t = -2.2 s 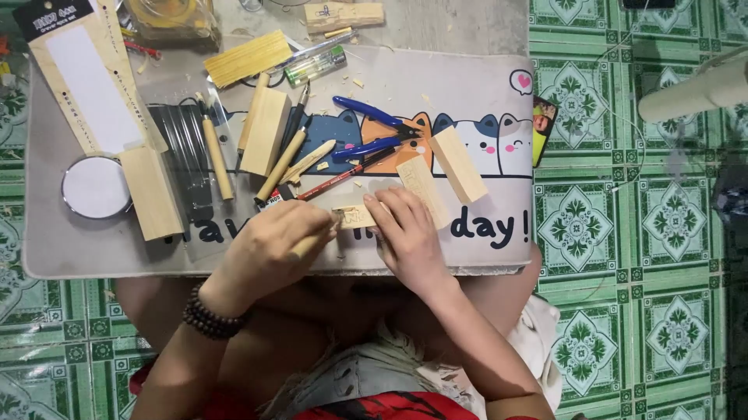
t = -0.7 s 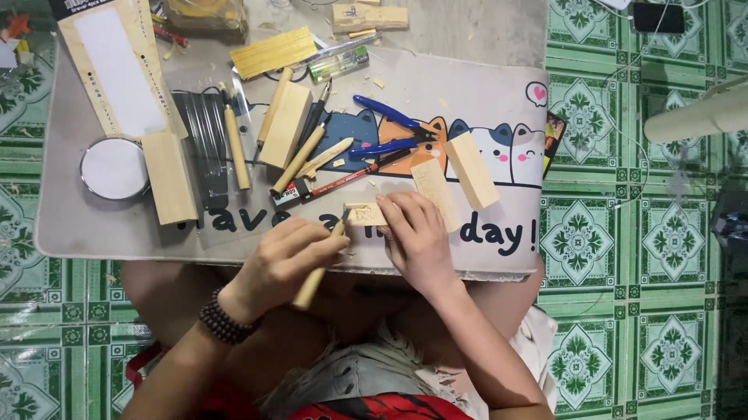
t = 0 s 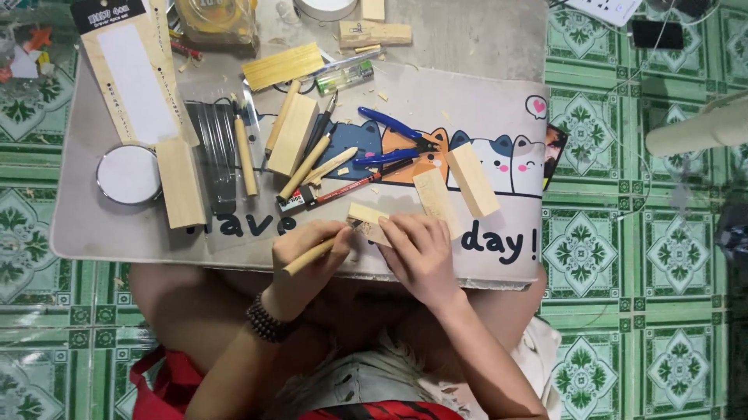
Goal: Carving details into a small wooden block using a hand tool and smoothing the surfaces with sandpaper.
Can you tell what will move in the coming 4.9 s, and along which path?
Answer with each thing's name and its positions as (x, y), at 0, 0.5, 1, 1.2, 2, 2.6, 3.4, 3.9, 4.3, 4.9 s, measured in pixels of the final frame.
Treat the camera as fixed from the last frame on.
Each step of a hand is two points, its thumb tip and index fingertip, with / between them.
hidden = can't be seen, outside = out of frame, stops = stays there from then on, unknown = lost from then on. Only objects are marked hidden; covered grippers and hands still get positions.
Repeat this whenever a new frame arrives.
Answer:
wooden-handled carving chisel: (316, 251) (312, 250) (311, 253) (312, 241) (342, 235) (325, 208) (280, 211) (282, 247) (266, 254) (335, 239)
small carved wooden block: (376, 226) (376, 228) (378, 227) (377, 226) (378, 227) (374, 226) (373, 228) (367, 231) (369, 239) (382, 242)
left hand: (353, 228)/(349, 234) (340, 225)/(343, 234) (341, 229)/(339, 236) (343, 221)/(339, 229) (356, 226)/(353, 225) (353, 214)/(342, 219) (311, 208)/(314, 214) (324, 229)/(322, 232) (304, 239)/(307, 240) (364, 237)/(355, 235)
right hand: (377, 234)/(377, 218) (378, 236)/(378, 220) (380, 236)/(381, 213) (380, 236)/(379, 212) (379, 235)/(379, 210) (376, 236)/(374, 210) (375, 238)/(375, 213) (374, 242)/(371, 223) (371, 249)/(373, 224) (371, 249)/(371, 225)

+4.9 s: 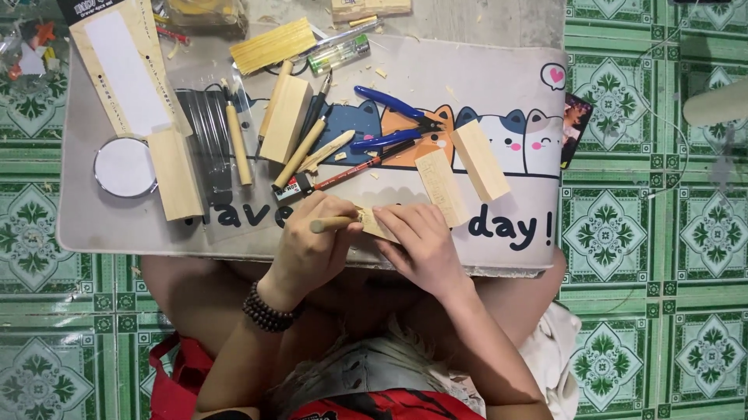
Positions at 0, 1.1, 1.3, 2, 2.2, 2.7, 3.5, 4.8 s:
wooden-handled carving chisel: (333, 223) (370, 218) (369, 216) (373, 205) (369, 205) (369, 203) (364, 209) (330, 207)
long plain wooden block: (480, 161) (480, 161) (478, 159) (430, 186) (415, 201) (459, 169) (420, 200) (443, 188)
left hand: (362, 221)/(355, 219) (379, 215)/(373, 210) (380, 217)/(371, 212) (384, 215)/(373, 209) (380, 217)/(369, 208) (381, 214)/(368, 210) stops
right hand: (374, 234)/(373, 209) (466, 180)/(482, 170) (468, 178)/(496, 143) (470, 250)/(465, 217) (455, 252)/(450, 207) (501, 251)/(505, 217) (441, 251)/(439, 195) (440, 210)/(466, 177)

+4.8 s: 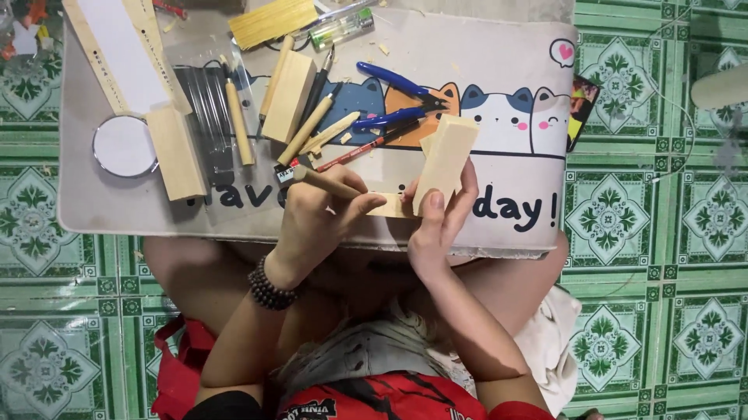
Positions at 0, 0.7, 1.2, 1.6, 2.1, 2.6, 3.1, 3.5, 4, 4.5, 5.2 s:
wooden-handled carving chisel: (330, 186) (345, 191) (353, 193) (351, 189) (348, 185) (333, 181) (310, 186) (334, 193) (325, 206) (354, 201) (357, 188)
long plain wooden block: (445, 166) (433, 164) (407, 172) (385, 200) (393, 172) (487, 119) (454, 147) (442, 153) (443, 150) (438, 152) (387, 212)
left hand: (385, 196)/(366, 193) (378, 183)/(360, 203) (382, 186)/(362, 204) (375, 191)/(359, 200) (363, 196)/(361, 191) (370, 189)/(353, 204) (357, 192)/(359, 196) (376, 195)/(365, 196) (361, 201)/(359, 206) (368, 201)/(371, 202) (351, 207)/(350, 204)
right hand: (443, 189)/(470, 155) (427, 188)/(456, 145) (418, 209)/(439, 153) (433, 244)/(420, 213) (406, 223)/(406, 156) (442, 209)/(466, 180) (450, 165)/(483, 122) (434, 172)/(467, 124) (437, 170)/(466, 122) (432, 170)/(460, 120) (403, 246)/(406, 195)

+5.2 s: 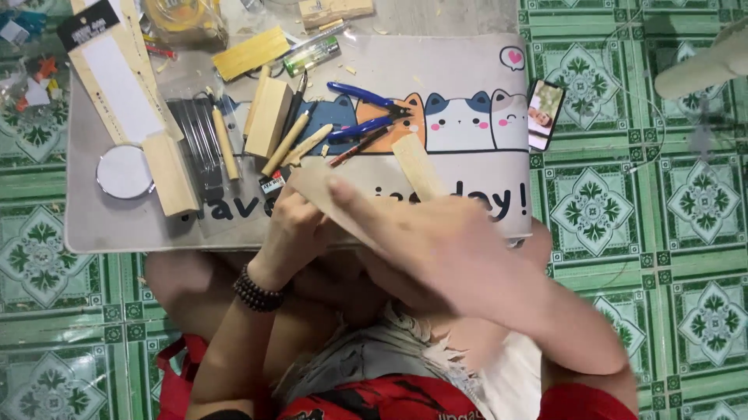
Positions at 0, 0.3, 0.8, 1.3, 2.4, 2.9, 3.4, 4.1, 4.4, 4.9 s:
wooden-handled carving chisel: (328, 195) (329, 189) (322, 204) (340, 201) (345, 184) (353, 186) (358, 190) (375, 185) (322, 167) (310, 201)
long plain wooden block: (341, 204) (394, 122) (385, 164) (373, 158) (397, 155) (386, 168) (378, 178) (437, 153) (405, 165) (361, 150)
left hand: (329, 216)/(327, 213) (334, 196)/(338, 198) (330, 200)/(341, 202) (344, 203)/(346, 202) (351, 199)/(348, 193) (344, 202)/(344, 181) (349, 201)/(350, 188) (360, 202)/(358, 192) (339, 192)/(333, 181) (326, 204)/(328, 206)
right hand: (365, 238)/(353, 186) (418, 194)/(424, 128) (397, 179)/(404, 139) (399, 215)/(385, 153) (404, 228)/(385, 198) (436, 214)/(464, 179) (391, 216)/(378, 157) (439, 176)/(457, 128) (401, 185)/(420, 134) (350, 209)/(346, 177)

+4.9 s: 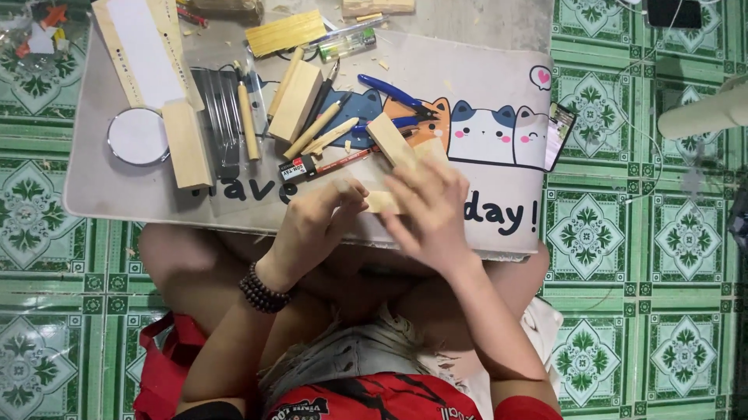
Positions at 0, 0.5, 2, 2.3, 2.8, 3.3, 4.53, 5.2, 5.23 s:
small carved wooden block: (383, 203) (382, 209) (376, 223) (375, 223) (377, 222) stops
long plain wooden block: (395, 147) (395, 147) (395, 147) (395, 147) (395, 147) (395, 147) (395, 147) (374, 169) (381, 167)
left hand: (363, 198)/(365, 200) (363, 200)/(360, 198) (360, 195)/(355, 195) (363, 189)/(359, 191) (361, 191)/(358, 192) (359, 191)/(355, 194) (369, 188)/(362, 194) stops
right hand: (380, 206)/(383, 174) (373, 215)/(379, 191) (361, 241)/(378, 193) (356, 246)/(380, 193) (365, 239)/(381, 195) (366, 238)/(382, 196) (395, 206)/(411, 168) (411, 209)/(396, 163) (418, 212)/(408, 171)

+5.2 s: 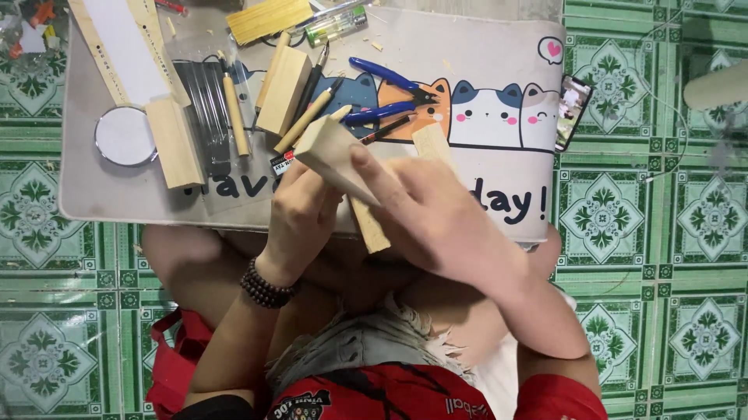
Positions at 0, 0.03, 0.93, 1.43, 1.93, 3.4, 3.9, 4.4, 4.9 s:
wooden-handled carving chisel: hidden hidden (332, 165) (344, 164) (348, 173) (365, 173) (364, 170) (370, 168) (364, 163)
long plain wooden block: (348, 166) (357, 163) (374, 181) (382, 153) (401, 145) (421, 152) (595, 76) (479, 143) (460, 156)
left hand: (349, 178)/(344, 185) (349, 178)/(345, 184) (346, 185)/(344, 172) (348, 182)/(346, 174) (353, 186)/(356, 175) (372, 187)/(369, 172) (371, 187)/(367, 168) (364, 180)/(366, 164) (364, 180)/(364, 162)
right hand: (391, 207)/(370, 158) (399, 209)/(385, 166) (417, 217)/(385, 186) (419, 205)/(399, 169) (431, 195)/(423, 140) (459, 220)/(441, 181) (480, 197)/(467, 163) (510, 224)/(529, 195) (459, 188)/(471, 152)

